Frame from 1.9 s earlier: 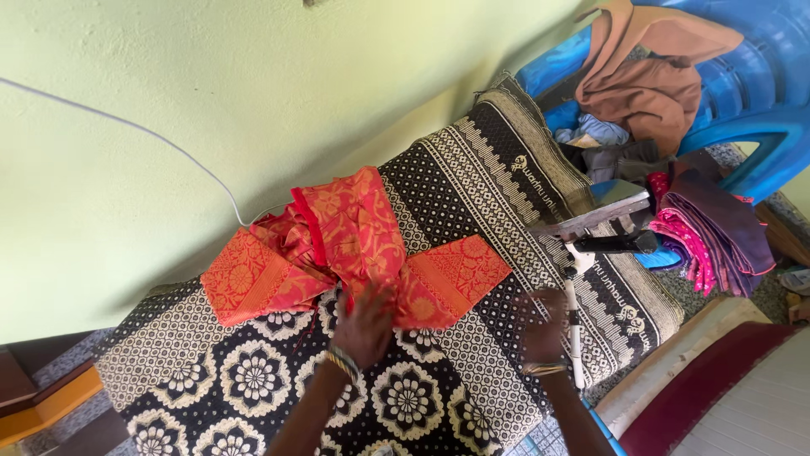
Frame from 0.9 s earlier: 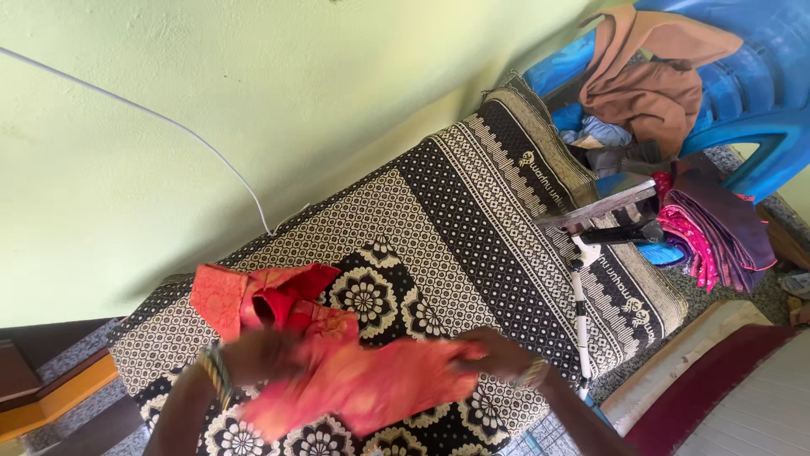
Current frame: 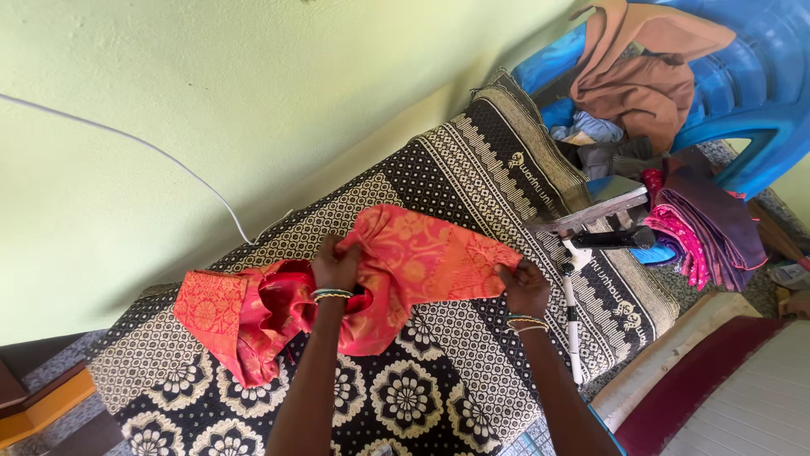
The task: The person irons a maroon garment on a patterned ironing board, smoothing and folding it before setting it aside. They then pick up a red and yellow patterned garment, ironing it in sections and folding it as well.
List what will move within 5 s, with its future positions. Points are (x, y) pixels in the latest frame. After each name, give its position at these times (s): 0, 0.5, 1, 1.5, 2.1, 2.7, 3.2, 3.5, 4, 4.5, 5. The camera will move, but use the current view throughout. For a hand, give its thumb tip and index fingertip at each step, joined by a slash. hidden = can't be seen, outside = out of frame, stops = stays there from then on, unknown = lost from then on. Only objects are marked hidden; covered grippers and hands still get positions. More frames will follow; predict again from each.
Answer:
red and gold patterned blouse: (357, 285) (357, 288) (348, 289) (354, 289) (345, 295) (341, 302) (334, 304) (325, 304) stops
metal clothes iron with black handle: (595, 220) (595, 220) (595, 220) (587, 203) (458, 262) (441, 264) (440, 257) (440, 243) (444, 269) (469, 260) (485, 282)
left hand: (362, 248)/(348, 244) (359, 242)/(340, 218) (416, 279)/(398, 232) (368, 247)/(339, 227) (358, 249)/(346, 245) (356, 246)/(343, 246) (370, 233)/(357, 228) (361, 229)/(355, 226) (359, 229)/(354, 226) (361, 229)/(353, 221) (426, 274)/(417, 233)
right hand: (499, 269)/(508, 263) (474, 276)/(487, 254) (552, 277)/(593, 262) (582, 237)/(598, 222) (459, 278)/(464, 264) (426, 281)/(437, 255) (423, 275)/(442, 249) (418, 244)/(440, 230) (431, 300)/(443, 276) (455, 244)/(477, 237) (478, 258)/(489, 260)

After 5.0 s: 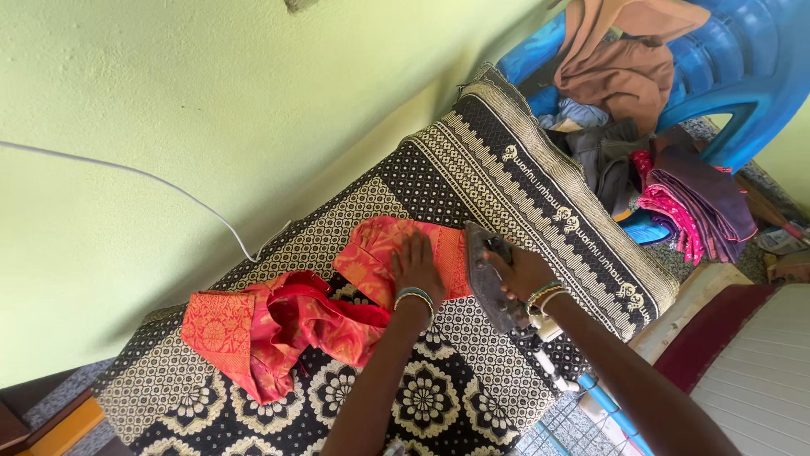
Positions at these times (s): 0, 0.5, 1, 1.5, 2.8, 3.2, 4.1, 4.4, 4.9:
metal clothes iron with black handle: (494, 276) (490, 245) (495, 279) (485, 260) (536, 265) (560, 264) (589, 189) (596, 200) (598, 196)
left hand: (433, 274)/(421, 234) (442, 277)/(425, 242) (440, 294)/(409, 238) (426, 309)/(382, 234) (439, 303)/(392, 233) (495, 316)/(461, 242) (495, 313)/(462, 244) (495, 314)/(462, 244) (475, 318)/(465, 262)
right hand: (484, 253)/(494, 255) (483, 210)/(504, 222) (483, 249)/(497, 255) (462, 277)/(468, 257) (515, 248)/(527, 238) (542, 247)/(568, 247) (639, 186)/(613, 189) (647, 207)/(628, 212) (644, 200)/(629, 192)

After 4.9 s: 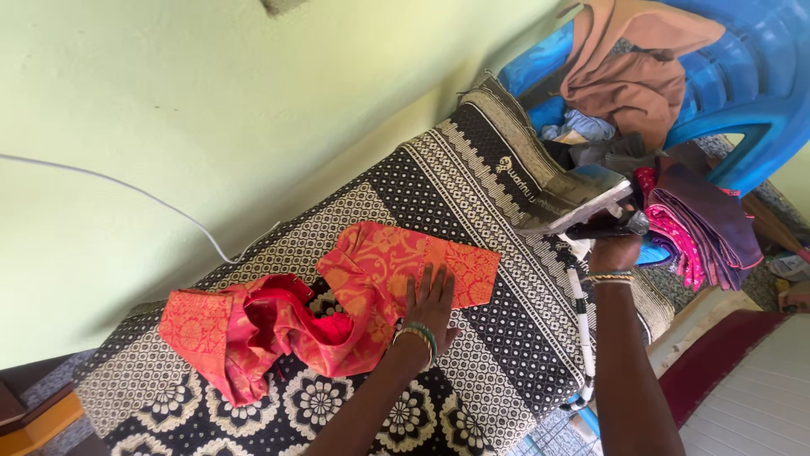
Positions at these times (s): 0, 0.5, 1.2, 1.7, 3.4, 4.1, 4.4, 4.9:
red and gold patterned blouse: (327, 313) (327, 313) (342, 313) (347, 308) (332, 220) (384, 295) stops
left hand: (456, 329)/(448, 272) (345, 356)/(346, 349) (299, 347)/(299, 327) (329, 344)/(329, 335) (292, 374)/(303, 357) (389, 413)/(394, 407) (390, 415)/(395, 407) (386, 415)/(390, 411)
right hand: (635, 215)/(621, 205) (458, 337)/(462, 316) (484, 283)/(472, 268) (445, 318)/(435, 300) (530, 64)/(528, 49) (452, 265)/(461, 253) (444, 245)/(456, 243) (449, 241)/(461, 245)

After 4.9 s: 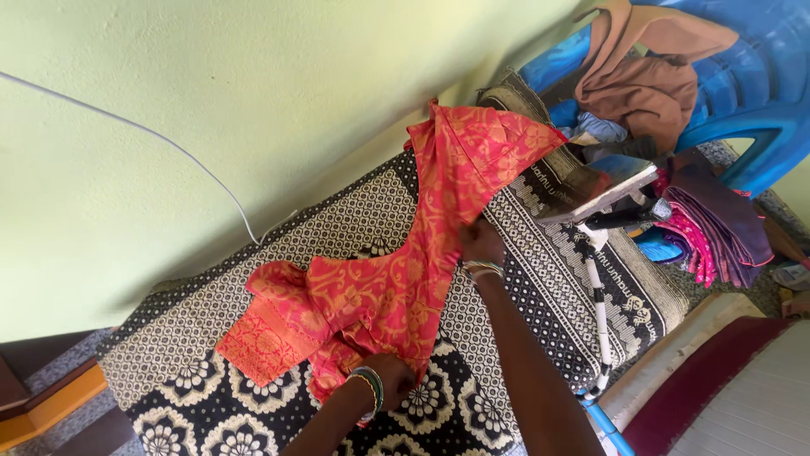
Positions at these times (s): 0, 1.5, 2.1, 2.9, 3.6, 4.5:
metal clothes iron with black handle: (605, 199) (593, 187) (469, 237) (456, 243) (457, 268) (420, 269)
left hand: (401, 393)/(404, 391) (445, 319)/(388, 255) (445, 317)/(385, 253) (424, 337)/(359, 270) (317, 271)/(304, 272) (322, 270)/(312, 273)
right hand: (465, 228)/(477, 233) (602, 211)/(607, 205) (478, 222)/(482, 236) (449, 225)/(463, 223) (443, 280)/(458, 260) (416, 294)/(419, 261)

